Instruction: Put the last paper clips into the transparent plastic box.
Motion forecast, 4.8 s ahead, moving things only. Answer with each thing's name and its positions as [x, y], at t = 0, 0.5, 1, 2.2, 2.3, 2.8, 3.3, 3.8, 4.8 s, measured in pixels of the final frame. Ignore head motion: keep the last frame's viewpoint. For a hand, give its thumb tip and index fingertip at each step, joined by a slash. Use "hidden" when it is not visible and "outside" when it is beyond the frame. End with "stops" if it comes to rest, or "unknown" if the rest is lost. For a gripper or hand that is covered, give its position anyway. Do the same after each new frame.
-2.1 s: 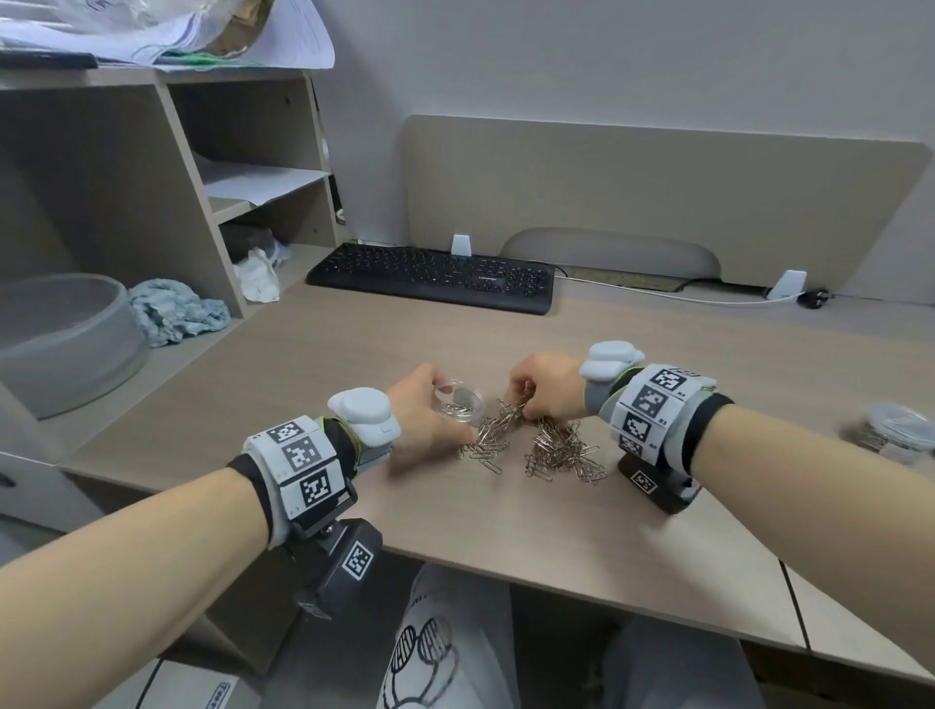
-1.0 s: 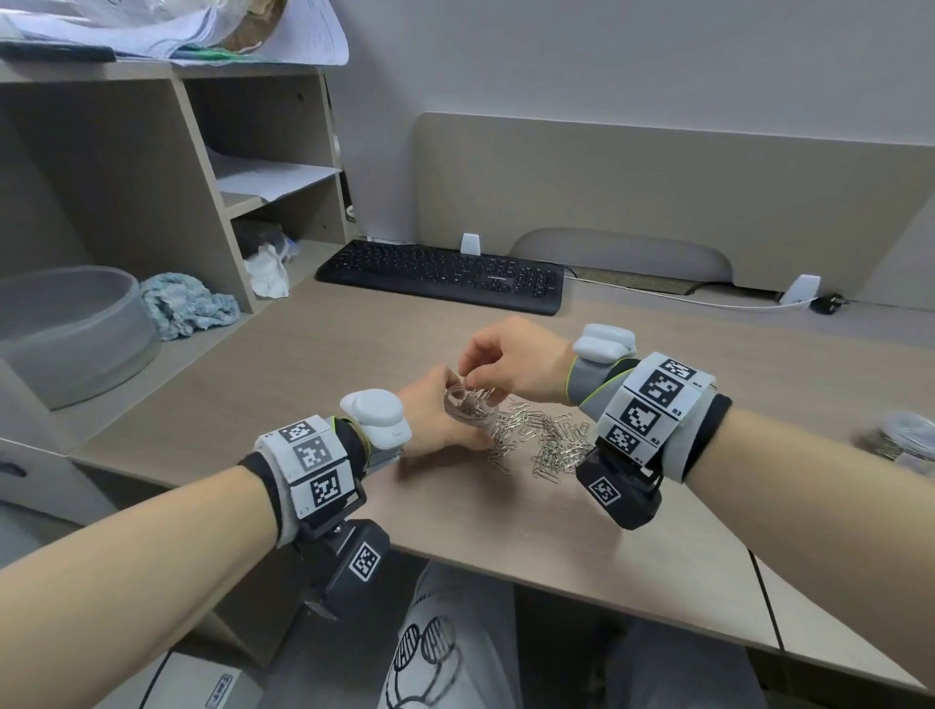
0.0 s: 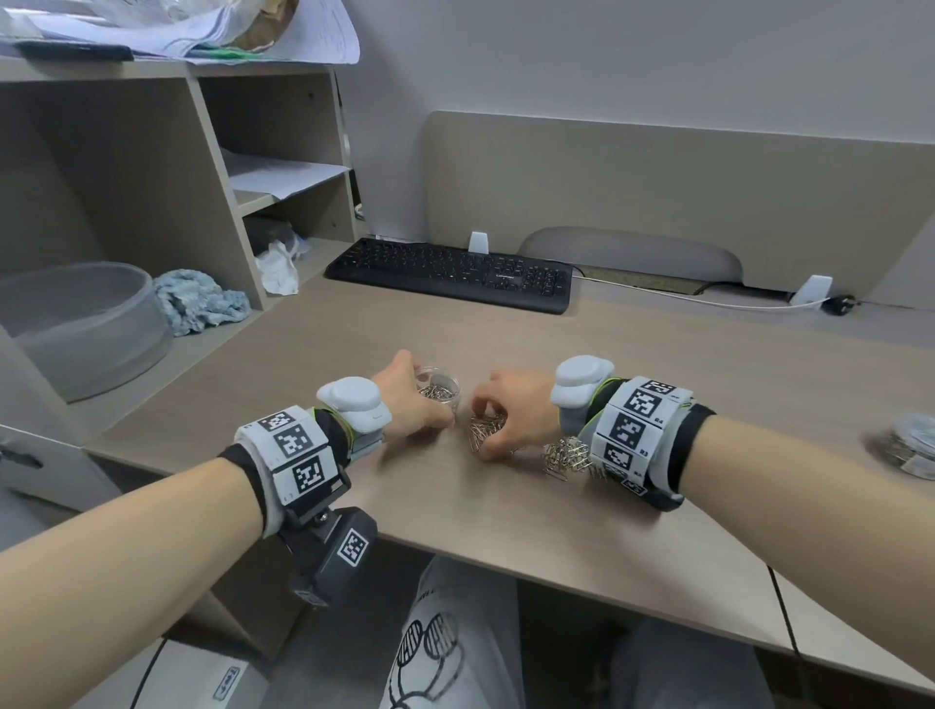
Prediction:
small round transparent plastic box: [438, 392] [454, 398] [473, 408] stops
pile of metal paper clips: [532, 444] [543, 446] [532, 433] [558, 446] [558, 446] [557, 450] [533, 443] stops
left hand: [453, 420]/[421, 383] [465, 432]/[441, 390] [487, 446]/[465, 399] [486, 440]/[461, 396] [487, 439]/[460, 395] [497, 443]/[462, 396] stops
right hand: [480, 455]/[480, 419] [521, 423]/[513, 415] [475, 382]/[464, 374] [563, 408]/[562, 412] [559, 410]/[564, 416] [557, 492]/[591, 441] [557, 445]/[552, 438] [521, 381]/[514, 370] [524, 381]/[496, 372]

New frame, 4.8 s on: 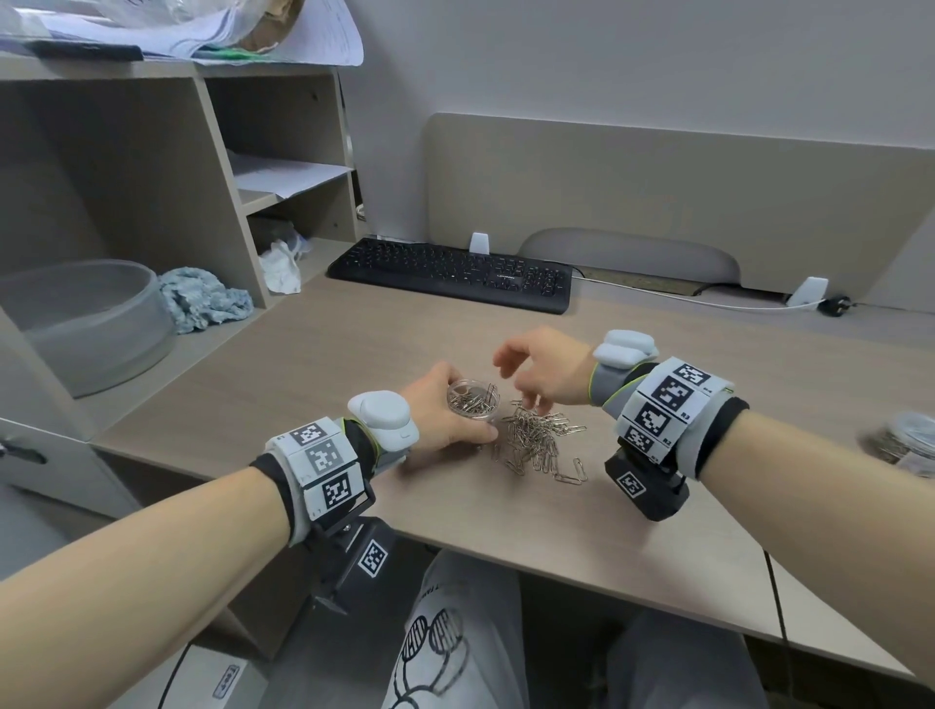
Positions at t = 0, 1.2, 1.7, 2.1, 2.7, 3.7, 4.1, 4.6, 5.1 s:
small round transparent plastic box: [473, 402] [444, 391] [435, 386] [461, 387] [468, 389] [503, 409] [503, 409] [497, 401] [495, 402]
pile of metal paper clips: [536, 440] [536, 440] [537, 453] [544, 437] [543, 446] [558, 443] [557, 446] [561, 448] [550, 442]
left hand: [499, 436]/[462, 395] [467, 419]/[430, 381] [459, 413]/[418, 382] [486, 414]/[447, 382] [493, 418]/[451, 384] [526, 447]/[489, 396] [530, 445]/[503, 417] [528, 440]/[486, 395] [518, 434]/[483, 393]
right hand: [526, 378]/[498, 370] [522, 386]/[514, 373] [480, 430]/[477, 427] [559, 386]/[555, 381] [511, 435]/[529, 404] [535, 377]/[521, 378] [501, 377]/[487, 377] [526, 368]/[518, 372] [548, 483]/[567, 440]

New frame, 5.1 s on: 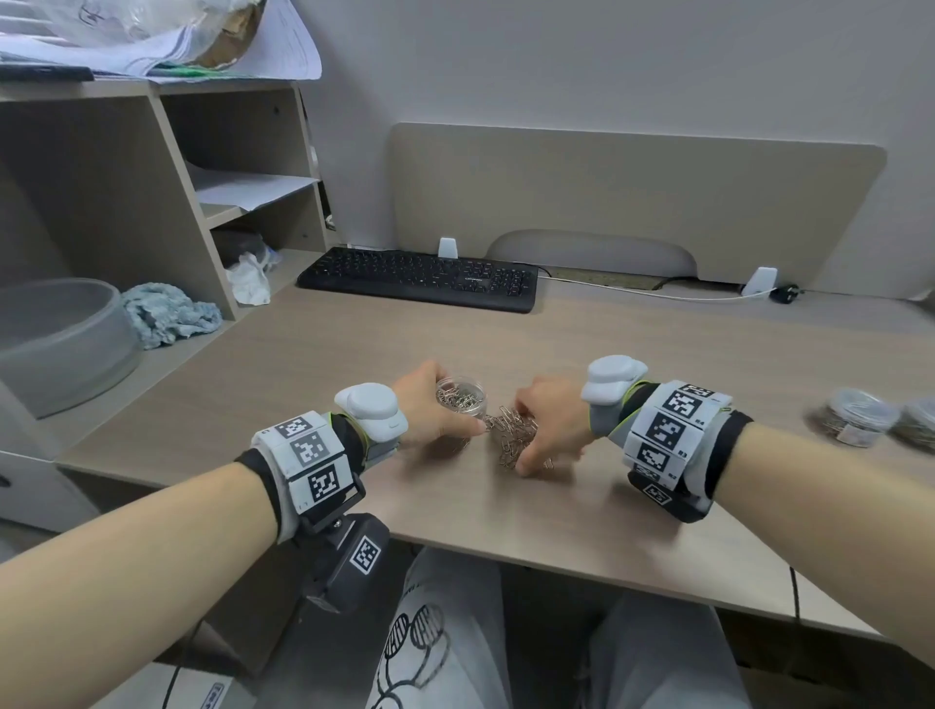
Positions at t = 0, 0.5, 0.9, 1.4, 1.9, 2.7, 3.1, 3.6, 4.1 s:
small round transparent plastic box: [460, 399] [440, 395] [443, 396] [441, 396] [440, 396] [449, 401] [444, 400] [446, 402] [451, 403]
pile of metal paper clips: [513, 434] [493, 429] [489, 428] [486, 425] [475, 422] [494, 416] [490, 417] stops
left hand: [482, 428]/[449, 391] [463, 421]/[426, 388] [466, 424]/[428, 389] [464, 423]/[426, 389] [461, 422]/[424, 390] [472, 433]/[436, 392] [464, 428]/[430, 391] [467, 431]/[432, 392] [478, 437]/[442, 392]
right hand: [512, 474]/[532, 432] [500, 434]/[507, 403] [517, 444]/[497, 412] [501, 454]/[476, 404] [489, 421]/[478, 412] [474, 365]/[468, 362] [518, 432]/[509, 406] [522, 415]/[515, 417] [464, 377]/[456, 375]

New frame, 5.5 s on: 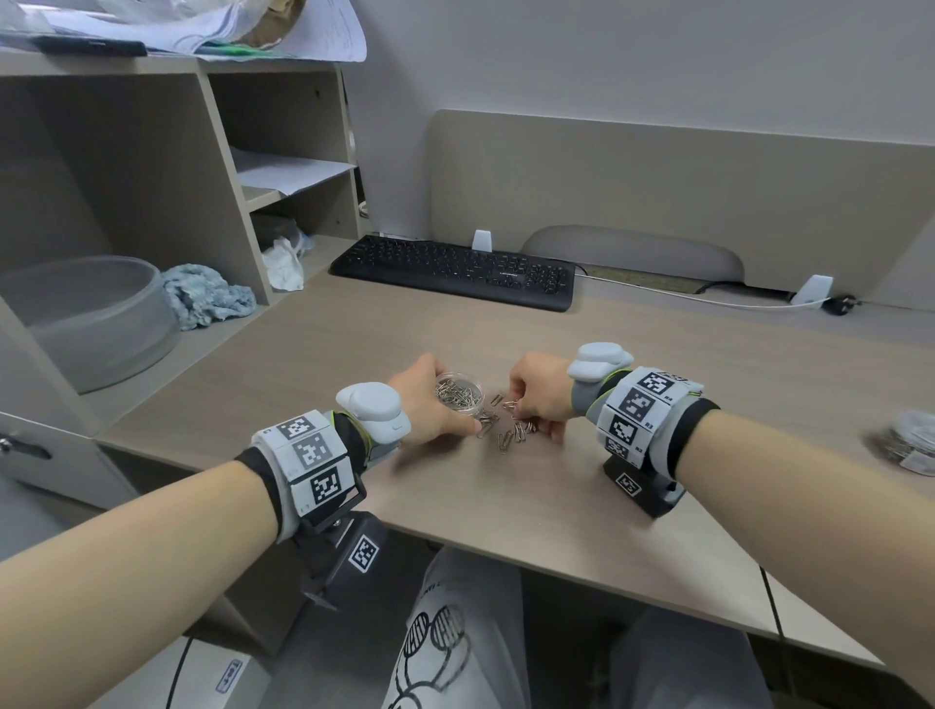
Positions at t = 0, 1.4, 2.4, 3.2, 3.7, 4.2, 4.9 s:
right hand: [526, 408]/[520, 408] [515, 431]/[509, 416] [470, 376]/[470, 362] [525, 431]/[528, 416] [515, 415]/[516, 414] [538, 405]/[536, 422] [498, 367]/[507, 377]

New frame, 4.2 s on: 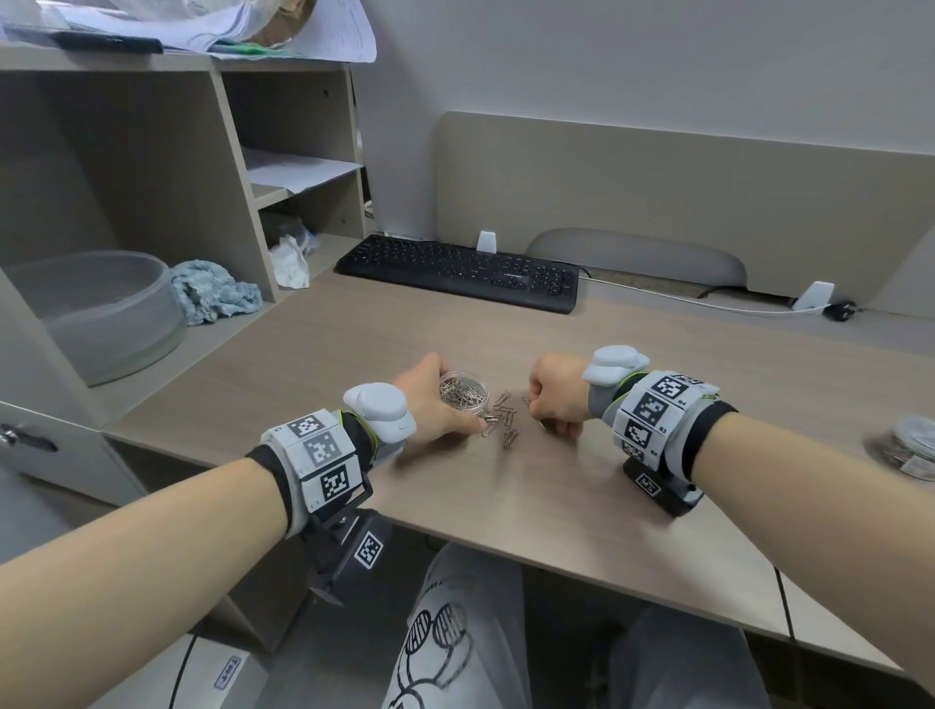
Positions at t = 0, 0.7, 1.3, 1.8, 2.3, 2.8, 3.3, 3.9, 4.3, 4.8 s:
small round transparent plastic box: [463, 396] [465, 396] [458, 392] [440, 391] [444, 392] [446, 392] [456, 396] stops
left hand: [486, 426]/[449, 385] [487, 429]/[453, 389] [486, 424]/[445, 385] [472, 424]/[429, 384] [472, 424]/[430, 384] [474, 425]/[431, 384] [478, 431]/[449, 387] [475, 429]/[443, 385] stops
right hand: [543, 405]/[541, 421] [504, 367]/[513, 377] [522, 421]/[515, 405] [488, 429]/[481, 398] [493, 434]/[510, 404] [523, 404]/[515, 413] [465, 372]/[460, 368] [519, 430]/[523, 411] [531, 414]/[528, 419] [532, 420]/[529, 428]

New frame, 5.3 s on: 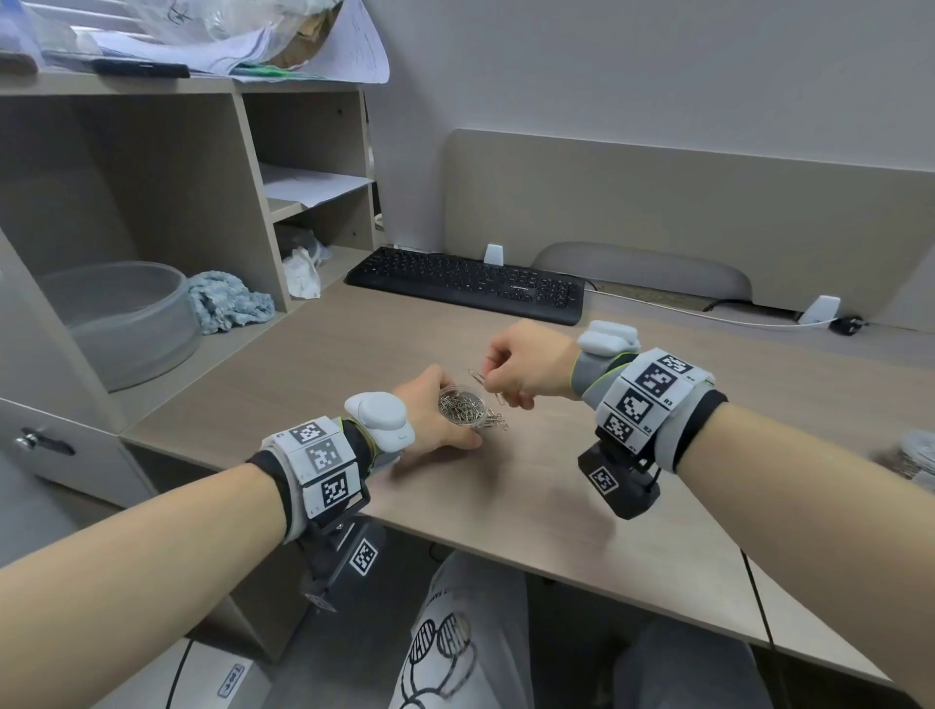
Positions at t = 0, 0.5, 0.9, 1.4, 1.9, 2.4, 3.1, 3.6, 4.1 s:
small round transparent plastic box: [463, 408] [448, 401] [446, 402] [447, 404] [449, 404] [440, 403] [439, 402] [438, 403] [445, 407]
pile of metal paper clips: [488, 411] [486, 418] [481, 416] [483, 420] [484, 423] [482, 418] [477, 415] [440, 402] [445, 405]
left hand: [484, 445]/[452, 398] [474, 435]/[435, 392] [472, 433]/[433, 394] [465, 434]/[433, 393] [472, 437]/[436, 396] [464, 434]/[427, 396] [462, 433]/[426, 395] [457, 433]/[425, 395] [467, 438]/[431, 397]
right hand: [500, 384]/[492, 388] [489, 422]/[516, 420] [485, 423]/[498, 429] [502, 414]/[500, 421] [485, 385]/[493, 391] [511, 416]/[509, 422] [494, 411]/[498, 421] [483, 416]/[491, 422] [509, 422]/[515, 430]

